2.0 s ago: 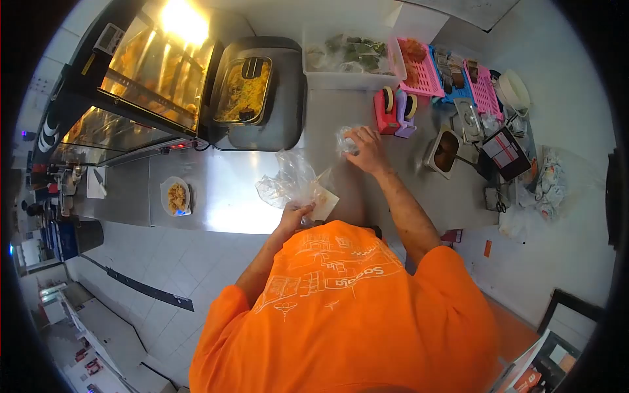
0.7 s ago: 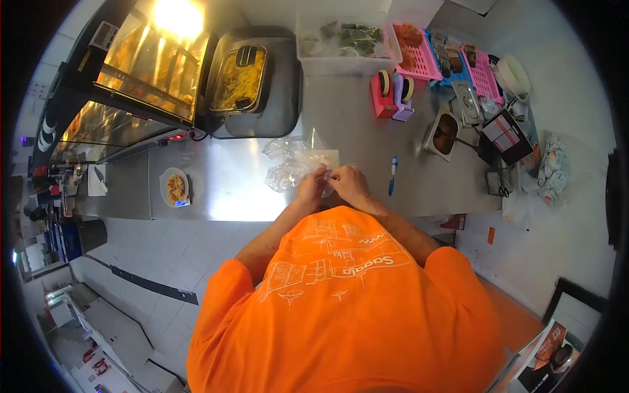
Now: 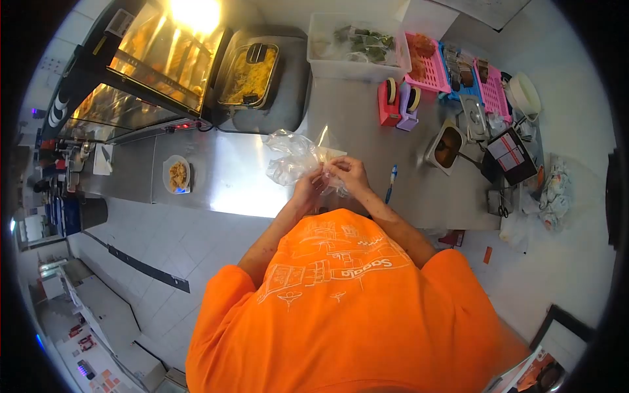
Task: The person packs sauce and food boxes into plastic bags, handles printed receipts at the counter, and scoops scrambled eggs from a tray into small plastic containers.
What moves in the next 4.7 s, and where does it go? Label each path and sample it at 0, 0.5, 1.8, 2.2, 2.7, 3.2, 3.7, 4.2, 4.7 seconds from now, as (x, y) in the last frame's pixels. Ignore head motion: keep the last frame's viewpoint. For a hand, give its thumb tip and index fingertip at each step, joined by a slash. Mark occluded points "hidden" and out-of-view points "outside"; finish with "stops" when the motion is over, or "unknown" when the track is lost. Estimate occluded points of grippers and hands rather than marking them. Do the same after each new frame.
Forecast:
small bagged sauce cup: (334, 185) (335, 187) (318, 185) (343, 178) stops
left hand: (319, 168)/(324, 163) (318, 171)/(322, 165) (319, 175)/(320, 167) (309, 177)/(299, 165) (372, 309)/(376, 303) (411, 376)/(413, 373) outside outside outside
right hand: (331, 167)/(330, 163) (327, 167)/(338, 159) (324, 167)/(325, 162) (357, 196)/(370, 187) (381, 373)/(383, 370) outside outside outside outside

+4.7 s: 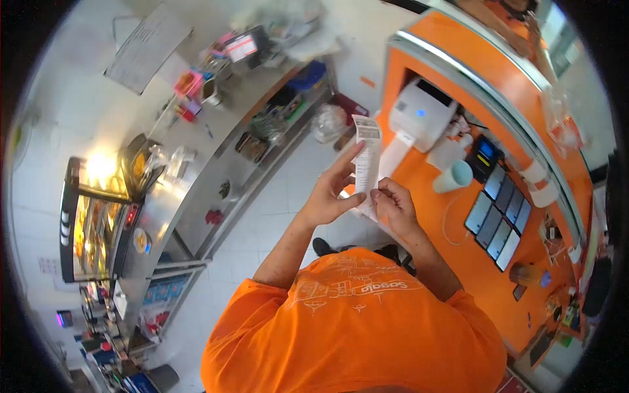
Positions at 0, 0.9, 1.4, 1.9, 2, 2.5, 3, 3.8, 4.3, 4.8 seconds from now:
printed paper receipt: (367, 162) (286, 174) (384, 136) (361, 159) (361, 159) (337, 131) (308, 101) (153, 133) (149, 128) (151, 166)
small white sticker label: hidden hidden (408, 142) (406, 134) (405, 133) (408, 140) (315, 98) (154, 120) (147, 126) (142, 168)
long white label strip: (391, 160) (391, 160) (381, 175) (381, 164) (381, 163) (380, 164) (374, 157) stops
left hand: (362, 199)/(363, 146) (288, 177)/(295, 167) (392, 141)/(392, 140) (394, 138)/(396, 133) (393, 138)/(396, 133) (393, 141)/(394, 137) (309, 107)/(317, 108) (156, 132)/(147, 131) (153, 126)/(142, 133) (159, 165)/(159, 167)
right hand: (374, 192)/(371, 196) (384, 180)/(399, 174) (407, 149)/(421, 148) (397, 138)/(401, 134) (396, 136)/(400, 134) (411, 141)/(409, 143) (307, 111)/(309, 102) (154, 120)/(153, 120) (146, 124)/(148, 125) (140, 166)/(143, 168)

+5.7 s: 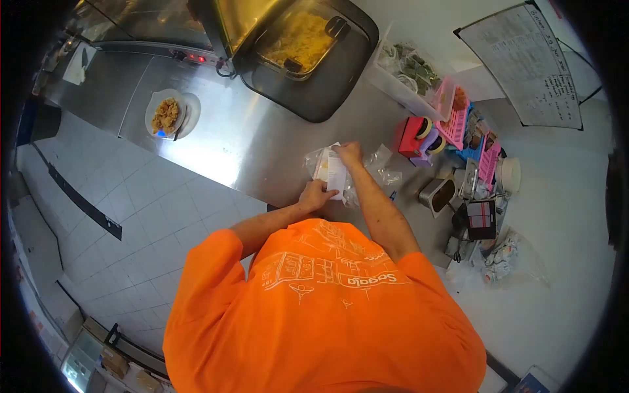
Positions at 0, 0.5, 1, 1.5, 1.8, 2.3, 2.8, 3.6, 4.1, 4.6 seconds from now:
clear plastic bag with food box: (332, 171) (334, 171) (349, 169) (348, 168) (421, 212) (447, 390) outside outside stops
small bagged sauce cup: (352, 197) (352, 197) (352, 197) (352, 193) (408, 250) outside outside outside stops
printed paper receipt: (333, 175) (333, 176) (340, 184) (343, 186) (420, 234) hidden hidden hidden hidden hidden
left hand: (337, 192)/(325, 195) (336, 198)/(326, 195) (357, 183)/(356, 162) (354, 177)/(364, 152) (316, 181)/(316, 155) (396, 269)/(397, 258) (403, 298)/(404, 289) (354, 351)/(355, 346) (362, 356)/(359, 345) (363, 360)/(359, 348)
right hand: (337, 146)/(344, 144) (340, 140)/(344, 132) (392, 197)/(391, 197) (358, 187)/(366, 176) (438, 257)/(440, 254) outside outside outside outside outside

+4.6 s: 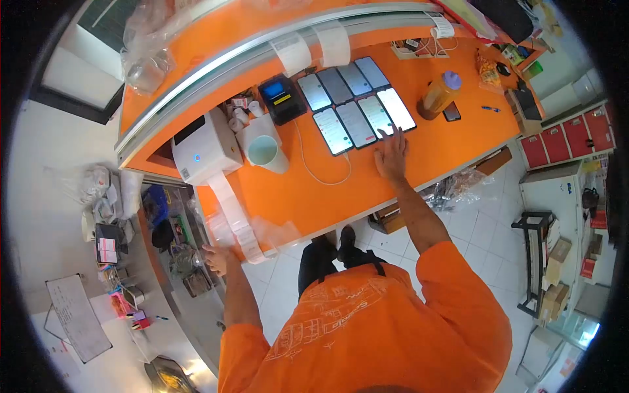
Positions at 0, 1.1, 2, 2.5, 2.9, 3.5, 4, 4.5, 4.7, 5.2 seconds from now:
pale green plastic cup: (266, 154) (265, 226) outside hidden hidden (311, 333) (277, 169) (275, 187) stops
left hand: (205, 245)/(208, 255) (205, 245)/(208, 252) (204, 249)/(208, 255) (204, 248)/(208, 254) (203, 248)/(207, 254) (249, 298)/(245, 301) (318, 389)/(322, 392) (324, 371)/(327, 367) (293, 381)/(299, 375) outside/(211, 389)
right hand: (377, 150)/(380, 131) (261, 237)/(253, 205) unknown

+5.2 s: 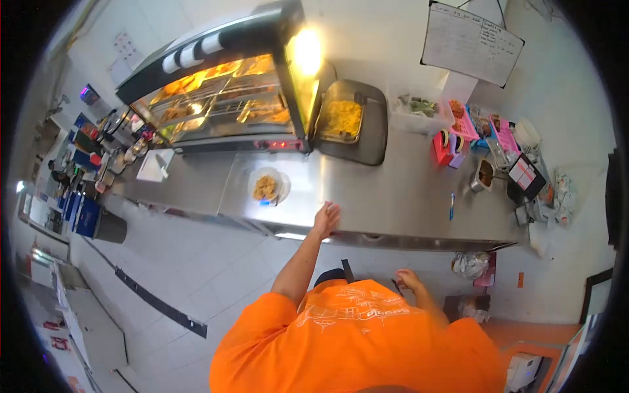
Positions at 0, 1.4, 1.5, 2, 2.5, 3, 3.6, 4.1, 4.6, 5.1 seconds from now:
small clear plastic container: hidden hidden hidden (531, 156) (538, 150) (532, 127) (500, 133) (461, 160) (371, 184) (363, 178)
small clear plastic lid: hidden hidden hidden hidden hidden hidden (530, 161) (503, 147) (392, 175) (396, 175)
black-handled serving spoon: hidden hidden hidden hidden hidden hidden hidden hidden (353, 123) (341, 117)
left hand: (325, 201)/(333, 202) (439, 167)/(439, 172) (457, 181)/(455, 186) (453, 161)/(447, 164) (491, 121)/(488, 121) (531, 127)/(530, 129) (499, 131)/(494, 131) (456, 155)/(451, 159) (366, 180)/(359, 182) (335, 142)/(329, 144)
right hand: (397, 273)/(396, 273) (528, 242)/(528, 244) (548, 208)/(549, 209) (535, 160)/(533, 153) (543, 152)/(542, 149) (548, 137)/(544, 138) (537, 151)/(538, 153) (515, 136)/(512, 137) (395, 172)/(390, 159) (341, 116)/(341, 117)

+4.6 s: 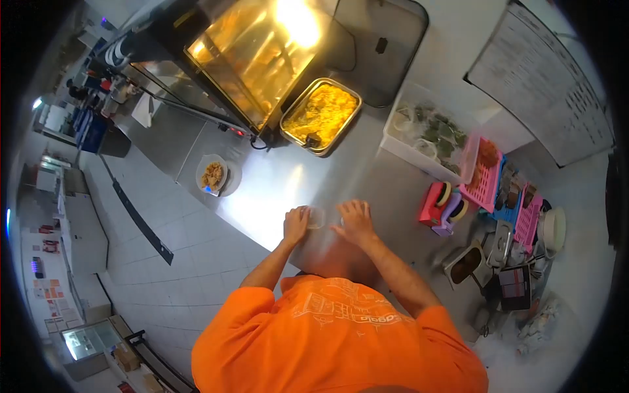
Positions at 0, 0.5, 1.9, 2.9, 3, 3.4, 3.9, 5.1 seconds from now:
small clear plastic container: (313, 217) (305, 208) (305, 208) (298, 113) (299, 112) (299, 110) (300, 111) (291, 132)
black-handled serving spoon: (313, 140) (312, 119) (308, 123) (305, 108) (319, 110) (311, 101) (317, 99) (314, 135)
left hand: (309, 211)/(304, 207) (292, 151)/(290, 148) (289, 150)/(293, 148) (308, 123)/(277, 92) (308, 122)/(278, 93) (308, 118)/(277, 91) (309, 119)/(280, 91) (294, 144)/(268, 114)
right hand: (337, 224)/(339, 206) (311, 119)/(313, 119) (311, 117)/(313, 118) (308, 112)/(311, 110) (321, 108)/(323, 110) (313, 104)/(317, 104) (320, 100)/(323, 102) (314, 141)/(321, 131)

